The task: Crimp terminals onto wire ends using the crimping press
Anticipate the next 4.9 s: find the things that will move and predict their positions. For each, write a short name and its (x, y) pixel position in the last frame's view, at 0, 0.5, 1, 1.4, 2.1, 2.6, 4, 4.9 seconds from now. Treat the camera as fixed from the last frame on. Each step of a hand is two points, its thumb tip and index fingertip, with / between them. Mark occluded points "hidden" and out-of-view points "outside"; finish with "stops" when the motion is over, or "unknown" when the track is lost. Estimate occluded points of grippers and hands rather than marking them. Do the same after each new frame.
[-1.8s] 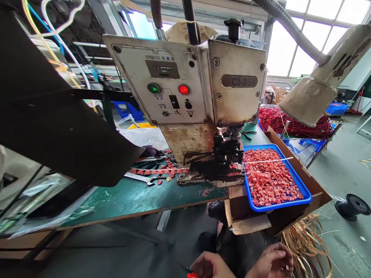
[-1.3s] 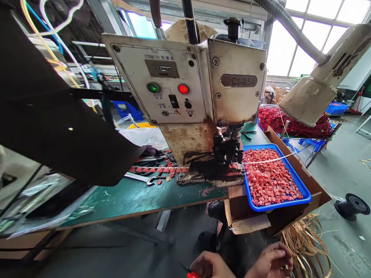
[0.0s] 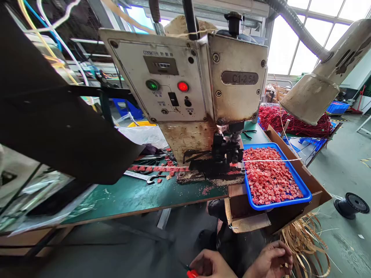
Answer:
red-handled scissors: (191, 273) (191, 272) (192, 272) (192, 273) (192, 272) (262, 208) (251, 164) (251, 164)
left hand: (285, 253)/(287, 255) (285, 253)/(287, 256) (285, 254)/(287, 255) (285, 253)/(287, 255) (285, 253)/(287, 256) (287, 251)/(287, 253) (287, 250)/(288, 254) (295, 249)/(295, 255)
right hand: outside/(189, 270) outside/(189, 271) outside/(189, 271) outside/(191, 271) outside/(191, 271) (255, 211)/(254, 201) (252, 162)/(248, 165) (253, 163)/(246, 166)

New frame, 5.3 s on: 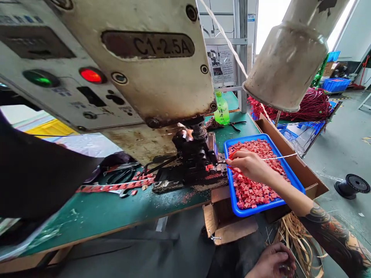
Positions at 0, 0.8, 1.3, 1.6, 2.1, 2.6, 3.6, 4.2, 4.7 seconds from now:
red-handled scissors: (231, 161) (251, 204) (230, 188) (228, 189) (219, 203) (207, 199) (242, 192) (242, 172) (251, 205)
strip of red terminals: (117, 186) (117, 186) (123, 189) (131, 184) (131, 184) (140, 178) stops
left hand: (290, 258)/(290, 260) (215, 257)/(221, 268) (149, 175)/(157, 183) (154, 174)/(157, 183) (146, 178)/(156, 185) (170, 221)/(192, 214) (203, 222)/(224, 215) (225, 178)/(231, 175) (223, 188)/(232, 194)
right hand: (230, 164)/(224, 168) (241, 207)/(243, 196) (218, 184)/(229, 187) (214, 185)/(227, 187) (202, 204)/(221, 199) (187, 193)/(209, 194) (228, 187)/(236, 174) (238, 171)/(243, 176) (234, 200)/(248, 207)

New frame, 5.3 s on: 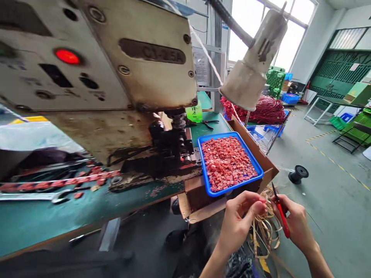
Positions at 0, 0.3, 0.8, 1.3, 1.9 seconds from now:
red-handled scissors: (281, 212) (278, 220) (281, 244) (279, 240) (277, 241)
small red terminal piece: (264, 204) (274, 210) (270, 207) (268, 209) (266, 210)
left hand: (264, 202)/(264, 203) (276, 208)/(274, 217) (273, 203)/(271, 214) (270, 205)/(267, 216) (269, 207)/(267, 217)
right hand: (271, 205)/(268, 205) (269, 210)/(267, 213) (277, 251)/(265, 232) (268, 237)/(260, 227) (267, 234)/(259, 230)

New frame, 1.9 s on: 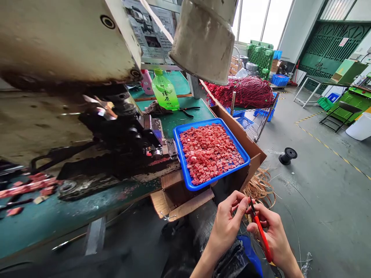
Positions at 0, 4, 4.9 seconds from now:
red-handled scissors: (260, 230) outside outside
long metal hex key: hidden outside (139, 244)
silver hex key set: hidden outside (128, 254)
right hand: (249, 227)/(244, 219) outside (142, 238)/(136, 249)

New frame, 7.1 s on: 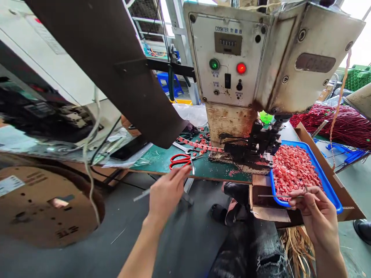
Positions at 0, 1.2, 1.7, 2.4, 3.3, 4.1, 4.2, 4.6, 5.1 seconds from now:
long metal hex key: (284, 196) (253, 165) (256, 160) (261, 152) (250, 158) (253, 154) (253, 154) (255, 154) (258, 151)
left hand: (185, 174)/(191, 168) (238, 162)/(240, 165) (244, 155)/(245, 157) (261, 142)/(263, 143) (237, 149)/(238, 155) (249, 141)/(247, 148) (250, 141)/(248, 147) (252, 142)/(250, 148) (260, 138)/(258, 143)
right hand: (305, 194)/(304, 195) (267, 162)/(267, 169) (268, 158)/(268, 165) (267, 159)/(266, 163) (266, 159)/(267, 165) (261, 160)/(262, 164) stops

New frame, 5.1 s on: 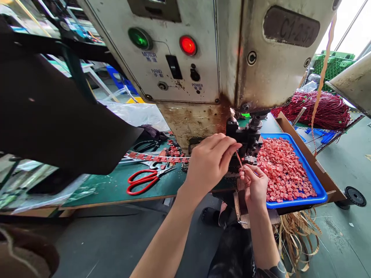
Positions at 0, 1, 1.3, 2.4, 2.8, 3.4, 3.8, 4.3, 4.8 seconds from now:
long metal hex key: (238, 158) (223, 167) (221, 171) (255, 192) (255, 190) (252, 190) (252, 190) (252, 191) (248, 192)
left hand: (237, 146)/(236, 149) (200, 159)/(201, 167) (198, 167)/(198, 174) (261, 177)/(258, 188) (262, 174)/(258, 186) (260, 172)/(254, 186) (259, 172)/(254, 185) (259, 175)/(254, 190) (255, 175)/(249, 187)
right hand: (243, 166)/(244, 167) (242, 165)/(244, 168) (242, 165)/(243, 169) (261, 220)/(258, 219) (259, 215)/(258, 216) (253, 215)/(253, 213) (254, 213)/(251, 213) (254, 220)/(250, 222) (251, 219)/(246, 220)

